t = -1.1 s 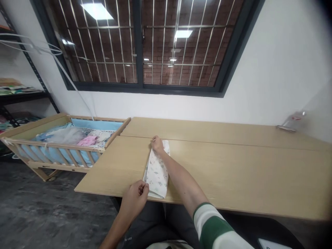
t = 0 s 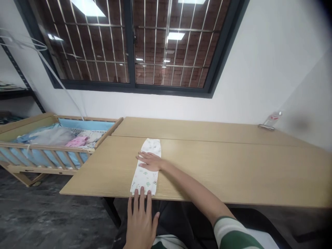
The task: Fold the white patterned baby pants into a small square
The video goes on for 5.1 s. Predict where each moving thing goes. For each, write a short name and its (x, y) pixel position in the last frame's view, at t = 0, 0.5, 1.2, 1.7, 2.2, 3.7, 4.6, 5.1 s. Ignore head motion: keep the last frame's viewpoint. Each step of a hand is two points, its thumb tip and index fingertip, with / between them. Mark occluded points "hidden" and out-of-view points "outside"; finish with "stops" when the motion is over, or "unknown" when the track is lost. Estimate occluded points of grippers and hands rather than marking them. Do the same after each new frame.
white patterned baby pants: (147, 169) (154, 165) (159, 162) (163, 175) (166, 165) (162, 164) (162, 161) (163, 159)
left hand: (152, 208)/(152, 189) (166, 206)/(161, 187) (151, 192)/(154, 185) (149, 207)/(159, 204) (158, 154)/(159, 155) (168, 185)/(164, 173) (155, 171)/(157, 172) (156, 165)/(156, 163)
right hand: (140, 165)/(136, 156) (151, 147)/(149, 142) (161, 178)/(159, 177) (173, 202)/(167, 200) (175, 154)/(173, 154) (156, 155)/(154, 147) (171, 184)/(165, 166) (171, 159)/(168, 159)

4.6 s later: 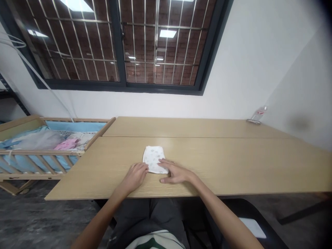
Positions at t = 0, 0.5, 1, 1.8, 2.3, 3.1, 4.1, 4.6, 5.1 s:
left hand: (146, 170)/(149, 171) (147, 164)/(149, 162) (146, 156)/(144, 157) (157, 162)/(153, 150) (156, 164)/(152, 150) (146, 153)/(145, 150) (163, 178)/(157, 167) (160, 175)/(155, 166) (148, 159)/(144, 161)
right hand: (162, 182)/(157, 164) (162, 158)/(160, 157) (163, 153)/(166, 153) (153, 161)/(152, 150) (157, 163)/(160, 148) (159, 149)/(162, 142) (149, 167)/(143, 161) (153, 155)/(151, 148) (157, 154)/(156, 150)

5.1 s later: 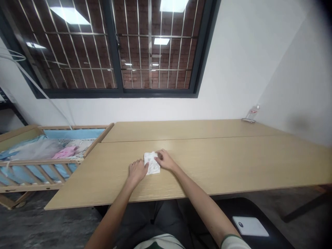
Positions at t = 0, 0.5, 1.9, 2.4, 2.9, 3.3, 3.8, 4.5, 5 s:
white patterned baby pants: (152, 163) (120, 202) (90, 232) (64, 238) (124, 178) (151, 165) stops
left hand: (147, 162)/(143, 164) (117, 196)/(109, 203) (80, 224)/(79, 226) unknown
right hand: (156, 157)/(155, 153) (127, 193)/(133, 189) outside/(98, 229) (97, 234)/(96, 237) (149, 147)/(146, 144) (164, 133)/(163, 134) (165, 143)/(163, 138) (166, 144)/(166, 138) (164, 145)/(166, 144)

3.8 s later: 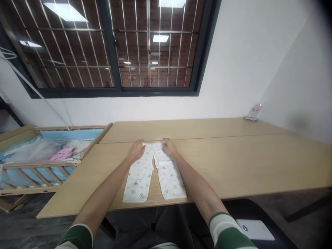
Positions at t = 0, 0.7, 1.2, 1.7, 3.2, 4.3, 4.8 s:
white patterned baby pants: (154, 167) (151, 166) (153, 165) (151, 165) (138, 167) (141, 171) (141, 170)
left hand: (146, 145)/(144, 141) (173, 171)/(170, 169) (186, 194)/(181, 193) (177, 184)/(175, 194) (147, 215)/(142, 197) (151, 211)/(145, 195) (134, 206)/(137, 198)

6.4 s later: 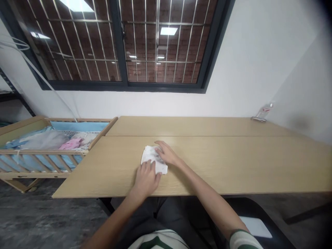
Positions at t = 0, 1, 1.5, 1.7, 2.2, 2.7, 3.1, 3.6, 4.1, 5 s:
white patterned baby pants: (154, 159) (153, 162) (153, 161) (153, 158) (154, 153) (153, 151) (154, 149) (151, 151) (154, 151) (154, 159)
left hand: (158, 170)/(154, 161) (161, 186)/(156, 173) (144, 174)/(148, 173) (144, 167)/(147, 168) (145, 156)/(146, 156) (144, 151)/(142, 149) (158, 155)/(154, 145) (153, 155)/(146, 146) (155, 159)/(150, 147) (150, 164)/(147, 159)
right hand: (156, 148)/(154, 143) (149, 154)/(147, 146) (155, 159)/(152, 154) (158, 173)/(155, 161) (160, 151)/(158, 150) (162, 147)/(163, 141) (151, 155)/(149, 146) (156, 152)/(157, 145) (158, 159)/(157, 147) (153, 148)/(153, 143)

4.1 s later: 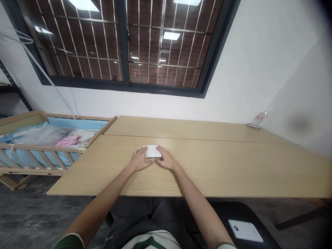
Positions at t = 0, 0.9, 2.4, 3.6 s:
white patterned baby pants: (153, 151) (152, 159) (152, 160) (92, 242)
left hand: (153, 160)/(149, 148) (148, 164)/(145, 159) (147, 158)/(141, 158) unknown
right hand: (156, 159)/(156, 147) (151, 149)/(152, 144) (155, 154)/(154, 150) (96, 224)/(96, 232)

